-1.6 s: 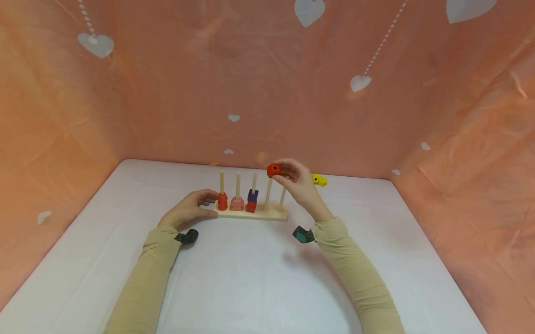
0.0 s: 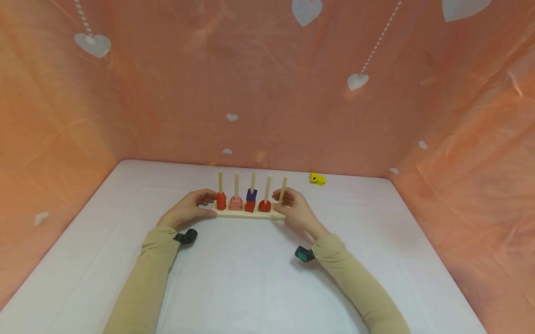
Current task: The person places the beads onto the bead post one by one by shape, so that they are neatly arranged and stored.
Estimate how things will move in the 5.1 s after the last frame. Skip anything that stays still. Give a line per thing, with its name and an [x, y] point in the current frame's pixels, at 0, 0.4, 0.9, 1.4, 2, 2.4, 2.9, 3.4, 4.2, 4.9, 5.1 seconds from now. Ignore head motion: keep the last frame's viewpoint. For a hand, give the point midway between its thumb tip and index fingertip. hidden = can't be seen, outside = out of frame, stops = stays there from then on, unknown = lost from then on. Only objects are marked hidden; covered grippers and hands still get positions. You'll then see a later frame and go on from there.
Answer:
yellow hexagonal bead: [313, 177] [313, 177] [313, 177] [313, 177] [314, 177] [312, 177] [311, 177] [314, 173] [296, 162] [270, 173] [269, 176]
right hand: [270, 201] [298, 183] [314, 176] [312, 175] [311, 175] [309, 176] [310, 175] [313, 173] [294, 159] [265, 172] [264, 175]

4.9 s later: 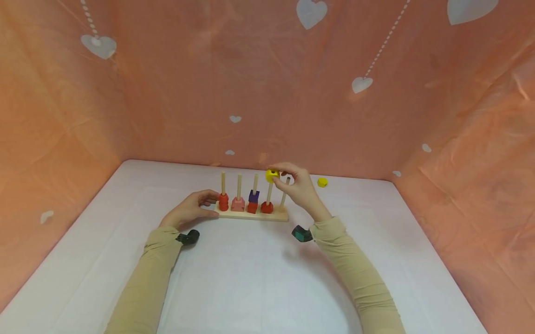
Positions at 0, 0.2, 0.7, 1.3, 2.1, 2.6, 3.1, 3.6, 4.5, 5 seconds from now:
yellow hexagonal bead: [273, 175] [271, 178] [270, 191] [268, 201] stops
right hand: [268, 174] [267, 177] [269, 186] [269, 196] [315, 188] [323, 186] [322, 182] [320, 180] [313, 182] [311, 182]

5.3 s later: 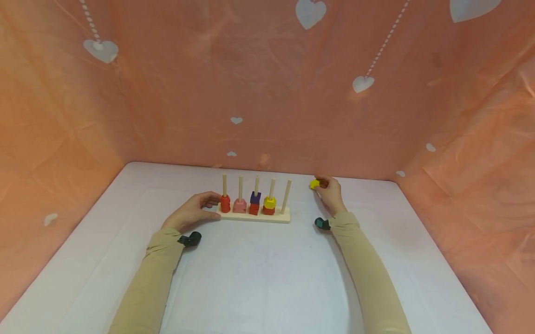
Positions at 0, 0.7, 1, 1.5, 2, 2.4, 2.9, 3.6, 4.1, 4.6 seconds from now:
yellow hexagonal bead: [314, 185] [313, 187] [315, 177] [297, 166] [275, 175] [274, 173] [272, 184] [270, 195] stops
right hand: [312, 182] [310, 185] [312, 177] [295, 166] [273, 174] [271, 173] [271, 183] [270, 193] [276, 195] [301, 194]

